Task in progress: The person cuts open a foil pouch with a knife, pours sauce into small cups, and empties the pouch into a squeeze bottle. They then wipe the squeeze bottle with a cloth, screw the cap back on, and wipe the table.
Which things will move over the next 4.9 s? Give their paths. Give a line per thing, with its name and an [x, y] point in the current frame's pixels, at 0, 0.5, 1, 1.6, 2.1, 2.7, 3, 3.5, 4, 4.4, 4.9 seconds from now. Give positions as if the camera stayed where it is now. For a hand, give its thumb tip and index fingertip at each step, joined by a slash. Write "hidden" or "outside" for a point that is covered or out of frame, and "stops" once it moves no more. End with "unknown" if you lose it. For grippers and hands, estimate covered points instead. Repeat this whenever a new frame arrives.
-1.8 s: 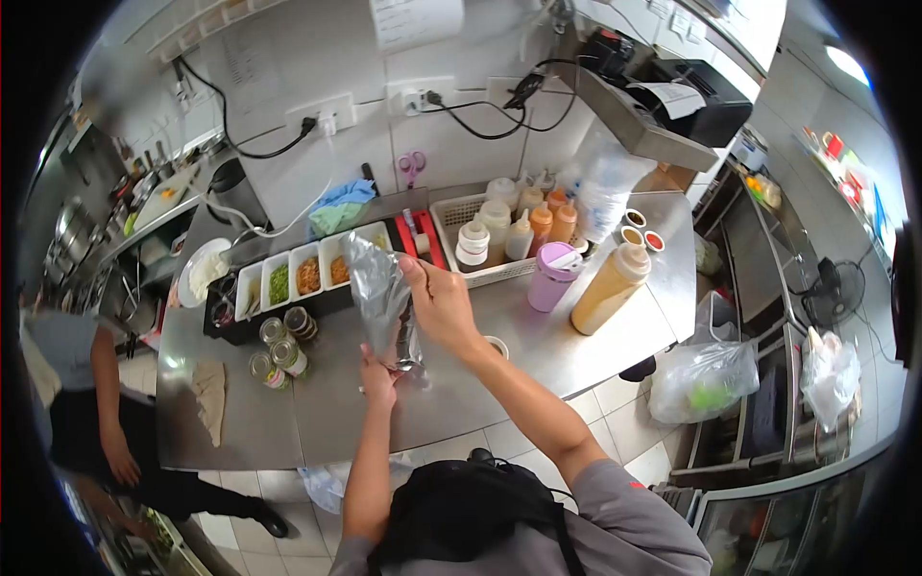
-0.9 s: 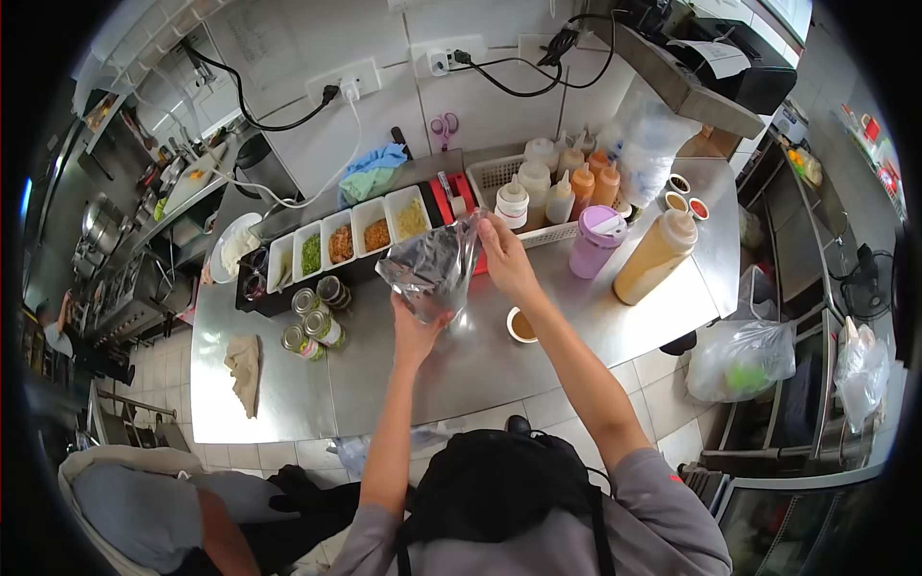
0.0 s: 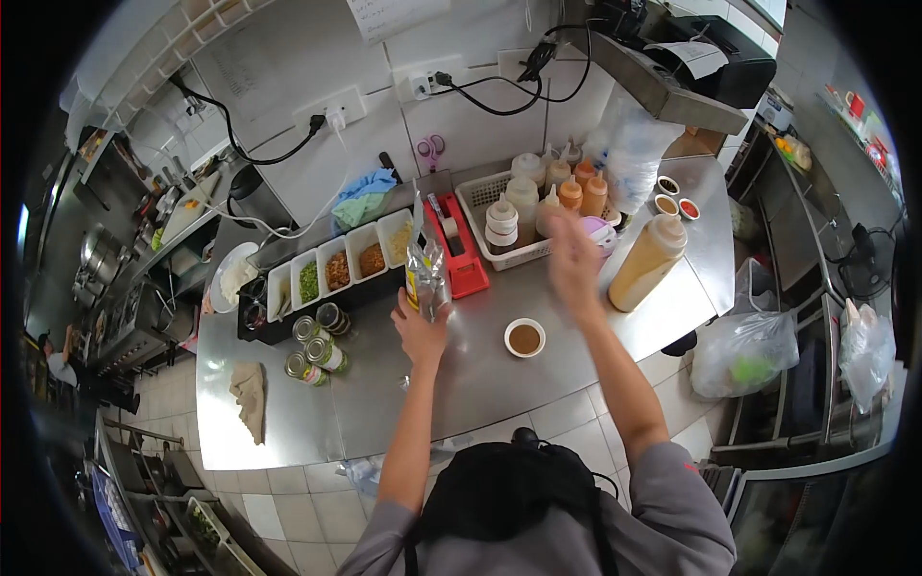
large squeeze bottle: [644, 266] [646, 272] [572, 353] [514, 389] [484, 402] [549, 421] [602, 493] [578, 512] [654, 458] [613, 431] [385, 421]
white nozzle bottle cap: [668, 232] [671, 233] [657, 311] [578, 351] [570, 362] [634, 432] [639, 542] [627, 544] [730, 458] [638, 387] [340, 386]
left hand: [448, 309]/[400, 292] [473, 355]/[440, 330] [516, 391]/[499, 355] [443, 395]/[463, 386] [407, 433]/[412, 403] [476, 405]/[490, 384] [582, 449]/[598, 437] [557, 468]/[563, 461] [600, 416]/[622, 431] [494, 412]/[496, 409] [240, 411]/[241, 413]
right hand: [554, 223]/[546, 209] [657, 235]/[667, 216] [648, 298]/[643, 289] [557, 353]/[560, 342] [554, 354]/[549, 343] [623, 461]/[631, 409] [618, 557]/[620, 546] [607, 556]/[625, 534] [670, 496]/[701, 408] [592, 477]/[617, 425] [383, 466]/[379, 406]

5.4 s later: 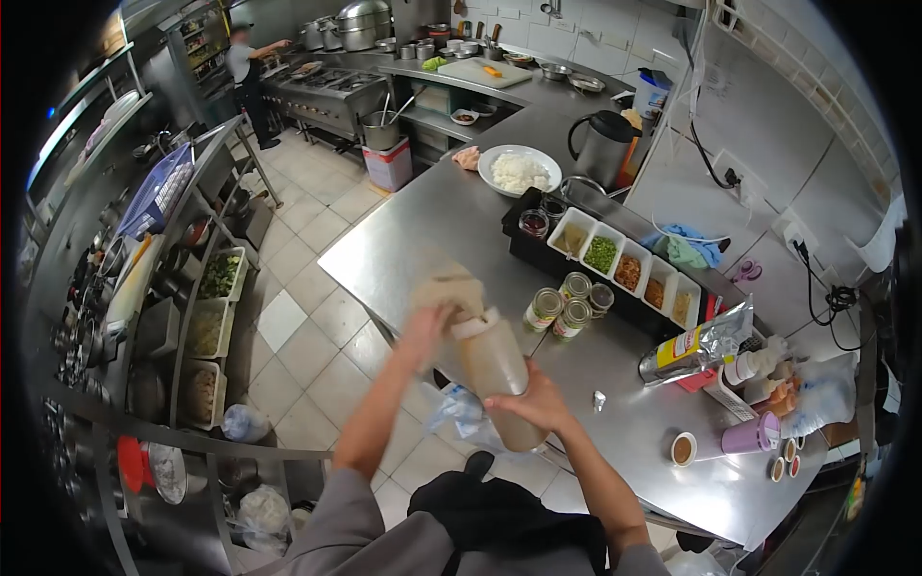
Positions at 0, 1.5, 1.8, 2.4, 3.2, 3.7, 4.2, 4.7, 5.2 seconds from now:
large squeeze bottle: [500, 383] [581, 508] hidden hidden [625, 426] [665, 471] [719, 506] [743, 533] [747, 514]
white nozzle bottle cap: [474, 320] hidden hidden hidden hidden [692, 468] [764, 503] [796, 527] [794, 518]
beige cloth: [448, 295] [596, 473] [623, 448] [589, 418] [593, 374] [540, 390] [497, 338] stops
left hand: [436, 295]/[450, 287] [601, 498]/[623, 464] [622, 475]/[643, 453] [605, 432]/[623, 406] [620, 437]/[612, 400] [598, 387]/[590, 340] [625, 413]/[623, 373] [708, 551]/[736, 516] [725, 536]/[751, 494]
right hand: [490, 407]/[520, 362] [585, 520]/[578, 452] [607, 477]/[608, 428] [580, 437]/[597, 392] [615, 403]/[635, 372] [632, 485]/[677, 429] [734, 510]/[755, 502] [771, 540]/[796, 509] [777, 523]/[782, 503]

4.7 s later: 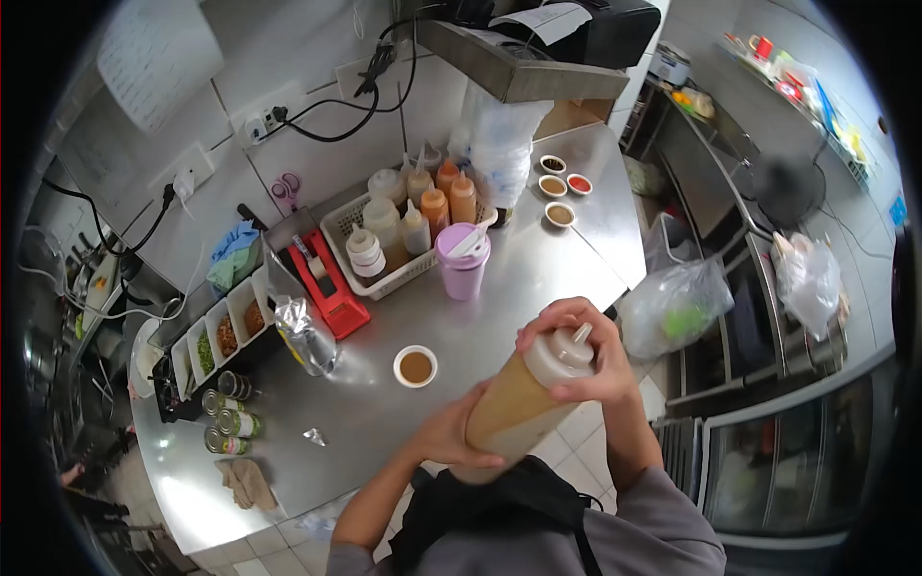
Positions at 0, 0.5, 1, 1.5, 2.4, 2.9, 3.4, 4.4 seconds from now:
silver foil pouch: [300, 320] [300, 320] [300, 320] [300, 320] [281, 307] [255, 274] [229, 298] [210, 320]
large squeeze bottle: [519, 406] [521, 356] [473, 393] [304, 407] [293, 402] stops
white nozzle bottle cap: [565, 353] [587, 292] [526, 331] [514, 289] [533, 337] stops
left hand: [506, 460]/[507, 379] [526, 403]/[503, 329] [482, 440]/[449, 373] [347, 420]/[299, 405] [254, 259]/[243, 277] [182, 329]/[194, 360] [197, 387]/[207, 366] [162, 336]/[149, 291]
right hand: [552, 394]/[543, 319] [577, 313]/[554, 289] [549, 363]/[500, 329] [509, 299]/[523, 264] [337, 340]/[333, 351] [364, 232]/[331, 235] [279, 197]/[284, 168] [203, 279]/[199, 221]

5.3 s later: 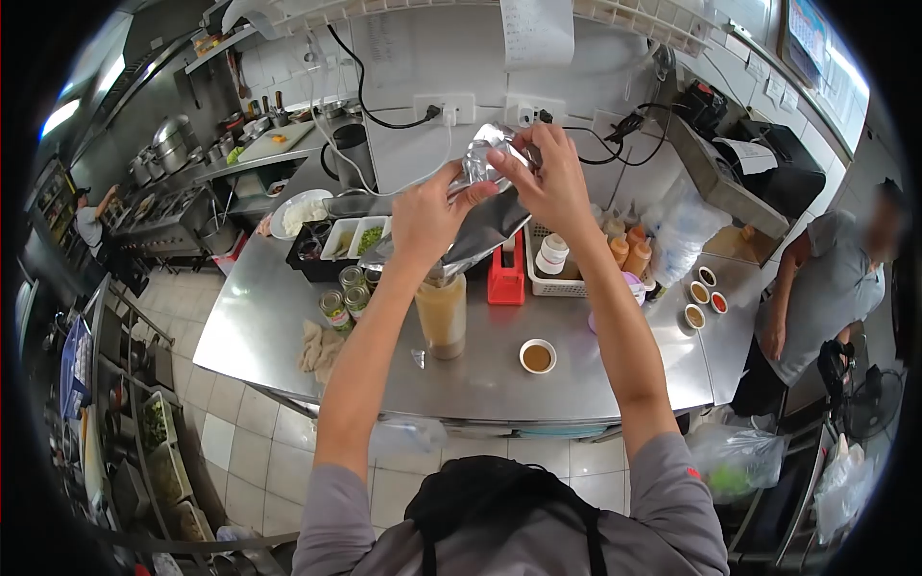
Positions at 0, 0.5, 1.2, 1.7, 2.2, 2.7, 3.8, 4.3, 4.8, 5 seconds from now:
silver foil pouch: [468, 213] [476, 213] [489, 208] [484, 206] [479, 188] [475, 183] [476, 181] [463, 174] [462, 181] [461, 182]
left hand: [498, 189]/[465, 169] [493, 181]/[465, 171] [490, 173]/[468, 170] [497, 130]/[484, 145] [468, 170]/[439, 171] [452, 205]/[419, 208] [456, 192]/[440, 210] [444, 190]/[427, 206] [432, 240]/[420, 235] [443, 242]/[427, 240]
right hand: [491, 157]/[521, 150] [490, 151]/[518, 154] [494, 142]/[526, 163] [516, 137]/[538, 144] [528, 170]/[526, 173] [493, 185]/[478, 190] [492, 190]/[473, 198] [484, 184]/[463, 197] [498, 186]/[477, 198] [494, 186]/[475, 197]

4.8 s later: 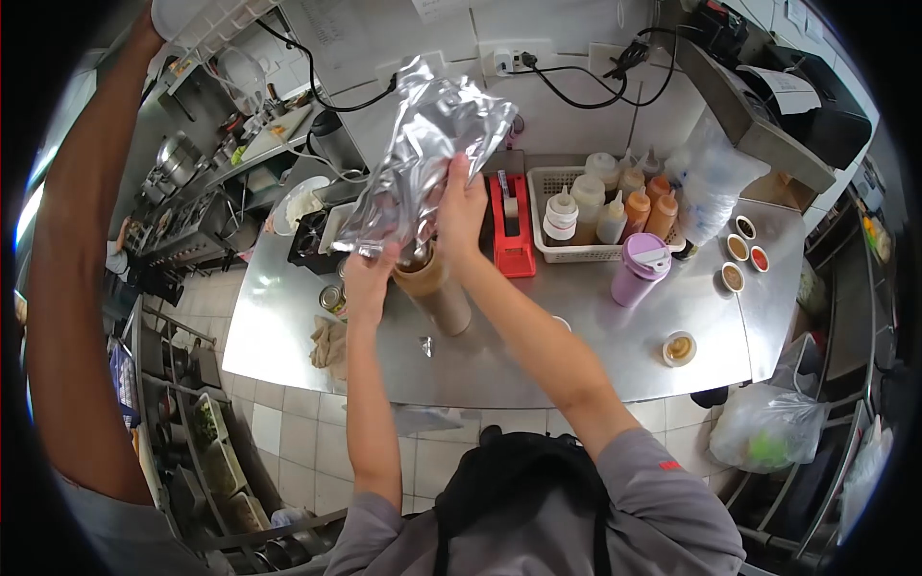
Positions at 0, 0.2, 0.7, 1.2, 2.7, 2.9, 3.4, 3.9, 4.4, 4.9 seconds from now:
silver foil pouch: [424, 158] [425, 158] [419, 155] [424, 159] [452, 163] [427, 163] [418, 164] [450, 182] [467, 192] [581, 308]
left hand: [391, 237]/[386, 230] [407, 236]/[396, 232] [401, 231]/[382, 223] [417, 238]/[396, 217] [416, 319]/[415, 313] [402, 262]/[385, 242] [408, 245]/[397, 222] [348, 284]/[357, 271] [442, 327]/[448, 316] [554, 370]/[548, 344]
right hand: [464, 158]/[443, 174] [460, 158]/[443, 173] [464, 150]/[440, 168] [433, 164]/[443, 166] [481, 171]/[485, 163] [455, 168]/[452, 162] [447, 168]/[446, 163] [489, 189]/[476, 177] [500, 211]/[479, 198] [583, 353]/[540, 340]

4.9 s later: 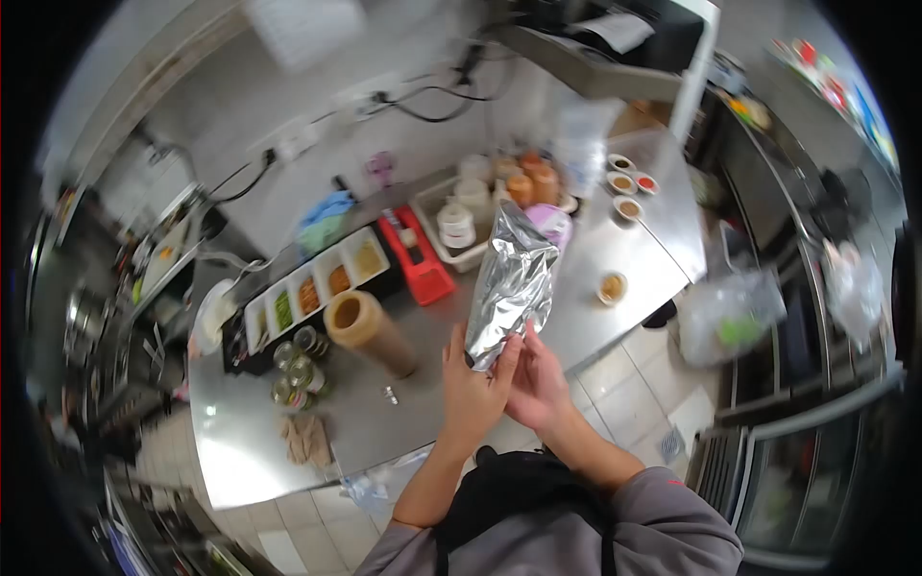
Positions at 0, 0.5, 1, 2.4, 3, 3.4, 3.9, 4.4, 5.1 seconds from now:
silver foil pouch: [513, 282] [621, 356] [523, 366] [492, 357] [509, 337] [554, 308] [595, 310] [641, 340] [594, 340]
small white cup of brown sauce: [498, 326] [498, 326] hidden [622, 236] [601, 236] stops
left hand: [517, 343]/[500, 326] [626, 382]/[618, 362] [546, 437]/[526, 445] [539, 423]/[525, 439] [548, 407]/[534, 414] [590, 400]/[572, 378] [592, 402]/[575, 392] [611, 366]/[601, 356] [585, 374]/[586, 378]
right hand: [533, 320]/[491, 327] [639, 371]/[626, 375] [634, 330]/[632, 323] [615, 246]/[627, 213] [632, 246]/[621, 247] [617, 329]/[610, 345] [636, 308]/[631, 322] [687, 343]/[674, 350] [647, 364]/[624, 357]

